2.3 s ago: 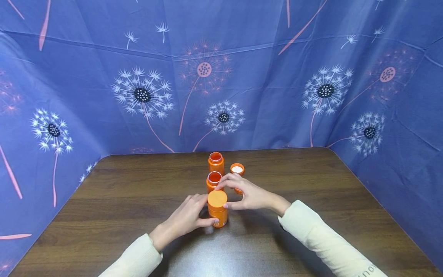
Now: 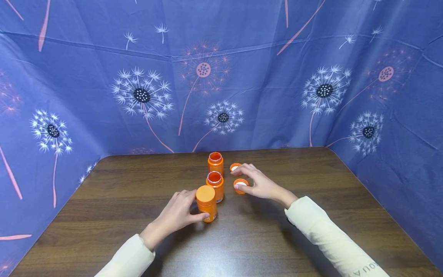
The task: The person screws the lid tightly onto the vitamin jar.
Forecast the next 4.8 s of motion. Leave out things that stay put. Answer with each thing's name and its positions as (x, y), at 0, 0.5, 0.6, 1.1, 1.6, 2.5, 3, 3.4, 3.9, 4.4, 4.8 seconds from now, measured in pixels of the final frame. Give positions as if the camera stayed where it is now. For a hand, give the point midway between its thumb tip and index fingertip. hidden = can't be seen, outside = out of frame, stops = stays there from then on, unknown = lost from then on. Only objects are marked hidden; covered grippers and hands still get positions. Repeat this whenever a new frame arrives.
orange vitamin jar with lid: (206, 204) (194, 195) (192, 194) (184, 187) (178, 182) (176, 180) stops
orange lid with white liner: (241, 186) (241, 186) (241, 186) (241, 186) (241, 186) (241, 186) (244, 180) (241, 176) (239, 172) (237, 172) (235, 172)
left hand: (210, 207) (195, 200) (193, 198) (184, 192) (178, 187) (173, 177) (178, 172) (188, 173) (200, 180) (210, 185) (215, 187)
right hand: (237, 182) (245, 182) (245, 183) (244, 188) (243, 187) (245, 188) (247, 182) (244, 178) (242, 173) (241, 175) (238, 175)

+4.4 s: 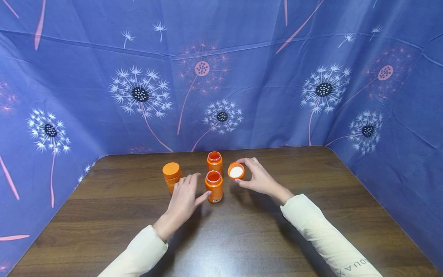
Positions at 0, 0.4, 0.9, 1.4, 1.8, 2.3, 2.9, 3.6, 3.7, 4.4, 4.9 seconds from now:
orange lid with white liner: (236, 172) (234, 172) (231, 174) (230, 174) (231, 175) (231, 175) (228, 174) (221, 176) (221, 176) (218, 178) (217, 179)
left hand: (209, 185) (214, 187) (216, 188) (217, 190) (218, 191) stops
right hand: (240, 174) (237, 175) (234, 176) (234, 177) (234, 177) (234, 178) (233, 176) (226, 179) (225, 179) (221, 182) (221, 183)

